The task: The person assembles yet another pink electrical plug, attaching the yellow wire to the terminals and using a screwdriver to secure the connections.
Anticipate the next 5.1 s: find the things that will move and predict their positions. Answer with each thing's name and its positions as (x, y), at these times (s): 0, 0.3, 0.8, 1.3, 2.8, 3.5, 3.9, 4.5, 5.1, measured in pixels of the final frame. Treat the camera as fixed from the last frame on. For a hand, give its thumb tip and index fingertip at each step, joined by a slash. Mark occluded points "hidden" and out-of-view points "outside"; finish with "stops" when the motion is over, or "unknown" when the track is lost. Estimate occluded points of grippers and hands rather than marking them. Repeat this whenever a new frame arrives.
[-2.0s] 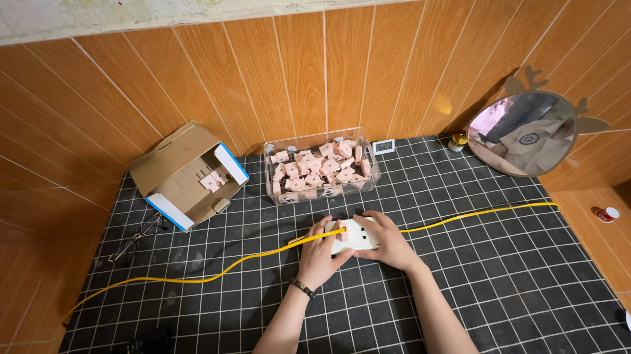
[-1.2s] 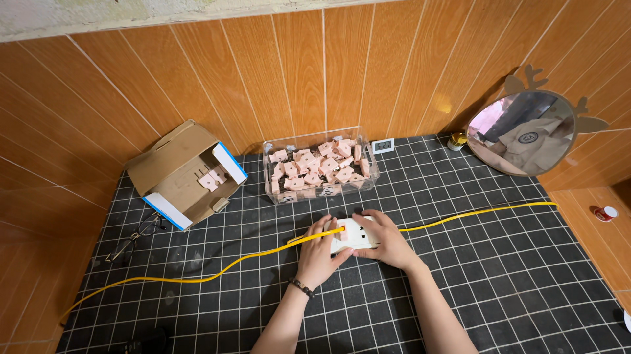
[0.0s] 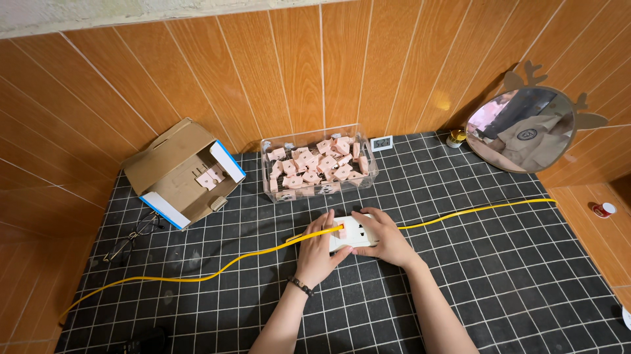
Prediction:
pink plug casing: (341, 230) (341, 230) (341, 230) (344, 223) (361, 226) stops
long yellow plug wire: (199, 279) (199, 279) (199, 279) (199, 267) (219, 275) stops
left hand: (350, 248)/(332, 209) (352, 248)/(336, 218) (352, 247)/(333, 214) (343, 222)/(344, 209) (339, 247)/(323, 211) (344, 247)/(324, 209) (345, 249)/(327, 210) (345, 250)/(331, 215) (344, 248)/(324, 209)
right hand: (352, 254)/(352, 213) (352, 253)/(352, 214) (352, 254)/(362, 199) (352, 254)/(361, 199) (353, 255)/(361, 200) (351, 254)/(363, 199) (351, 255)/(359, 203) (351, 253)/(353, 211) (351, 254)/(359, 202)

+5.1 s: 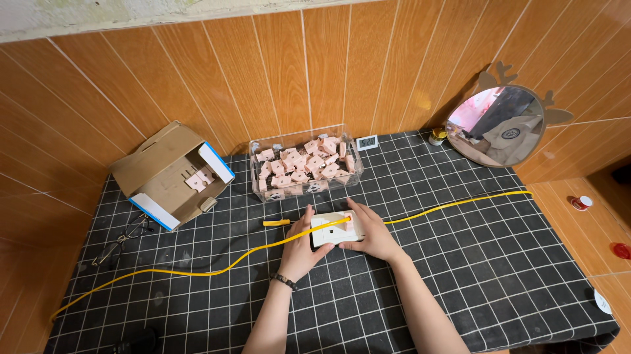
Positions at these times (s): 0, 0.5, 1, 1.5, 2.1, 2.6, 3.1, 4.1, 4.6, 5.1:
left hand: (332, 244)/(311, 207) (332, 244)/(312, 206) (332, 245)/(311, 205) (333, 245)/(316, 208) (332, 246)/(320, 215) (331, 244)/(321, 216) (331, 244)/(321, 216) (333, 245)/(318, 209) stops

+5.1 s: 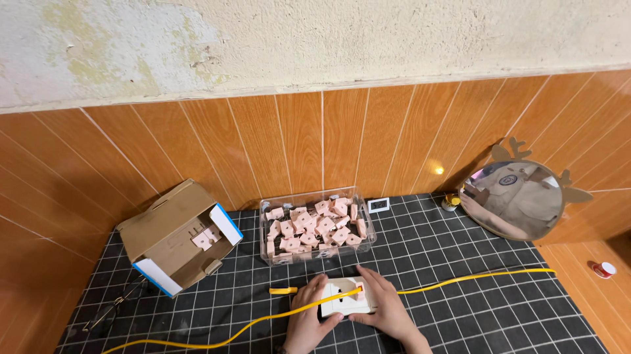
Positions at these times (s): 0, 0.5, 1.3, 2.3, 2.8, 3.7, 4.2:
left hand: (341, 313)/(326, 277) (341, 313)/(327, 276) (343, 315)/(327, 273) (341, 313)/(324, 270) (343, 315)/(329, 278) (342, 314)/(324, 271) (350, 317)/(343, 286)

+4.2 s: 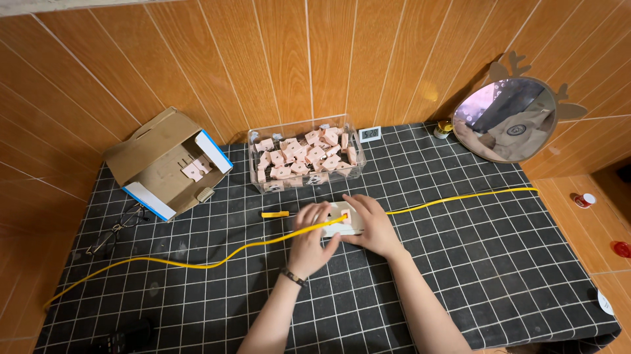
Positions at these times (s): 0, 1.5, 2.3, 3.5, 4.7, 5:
white socket box: (339, 219) (415, 186) (420, 190) stops
pink plug casing: (345, 217) (337, 202) (361, 199) (368, 202) (362, 205) (361, 206)
long yellow plug wire: (206, 266) (198, 262) (207, 251) (214, 261) stops
yellow socket cord: (461, 197) (495, 206) stops
yellow-handled screwdriver: (279, 214) (279, 214) (279, 214) (327, 224) (320, 227) (319, 224)
left hand: (338, 235)/(332, 208) (312, 222)/(324, 208) (299, 223)/(310, 210) (326, 230)/(328, 224) (313, 223)/(320, 222) (313, 221)/(317, 219)
right hand: (339, 239)/(343, 197) (404, 191)/(430, 177) (371, 193)/(355, 188) (378, 195)/(358, 190) (363, 206)/(359, 193) (361, 208)/(357, 194)

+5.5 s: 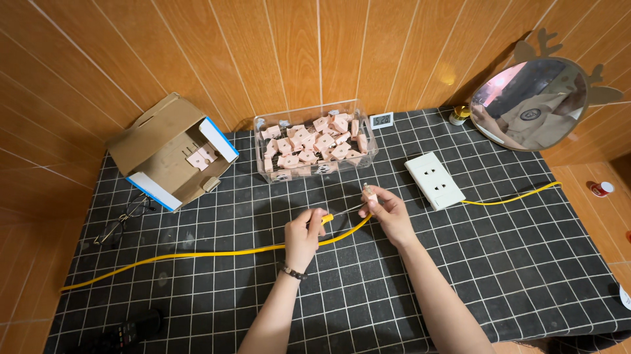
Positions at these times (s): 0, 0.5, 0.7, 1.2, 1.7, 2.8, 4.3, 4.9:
pink plug casing: (370, 197) (369, 196) (370, 194) (370, 194) (368, 196) (368, 194) (378, 201) (394, 184)
yellow-handled screwdriver: (326, 218) (326, 219) (324, 215) (324, 216) (325, 214) (324, 215) (339, 244) (338, 241)
left hand: (319, 211)/(326, 212) (321, 211)/(326, 213) (326, 218)/(327, 201) (327, 216)/(327, 204) (324, 211)/(327, 208) (334, 219)/(326, 205) (347, 242)/(346, 231) (345, 228)/(342, 225)
right hand: (369, 201)/(366, 186) (367, 200)/(365, 186) (369, 198)/(365, 185) (368, 199)/(365, 185) (366, 200)/(364, 185) (365, 198)/(364, 185) (379, 185)/(373, 183) (406, 177)/(400, 170)

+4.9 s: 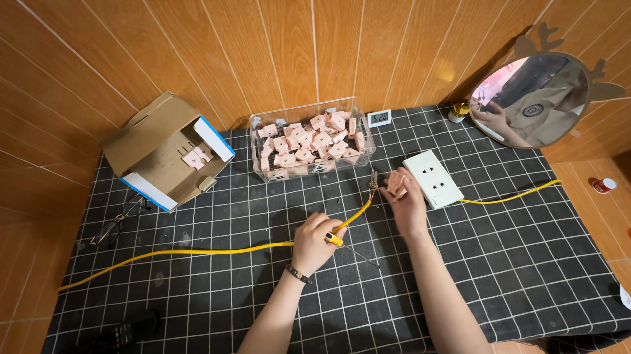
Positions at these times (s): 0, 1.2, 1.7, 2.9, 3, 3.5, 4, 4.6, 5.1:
yellow-handled screwdriver: (337, 241) (337, 240) (337, 239) (329, 217) (330, 218) (329, 219) (331, 217) (337, 235) (337, 234)
left hand: (345, 228)/(341, 225) (346, 229)/(343, 225) (346, 233)/(344, 222) (332, 220)/(332, 212) (332, 220)/(333, 211) (325, 214)/(332, 217) (330, 218)/(330, 213) (343, 234)/(341, 228) (342, 232)/(340, 226)
right hand: (407, 176)/(400, 168) (390, 184)/(390, 180) (380, 188)/(377, 188) (379, 191)/(375, 190) (379, 192)/(376, 189) (369, 195)/(370, 191) (371, 192)/(371, 190) (383, 187)/(381, 185) (379, 188)/(377, 188)

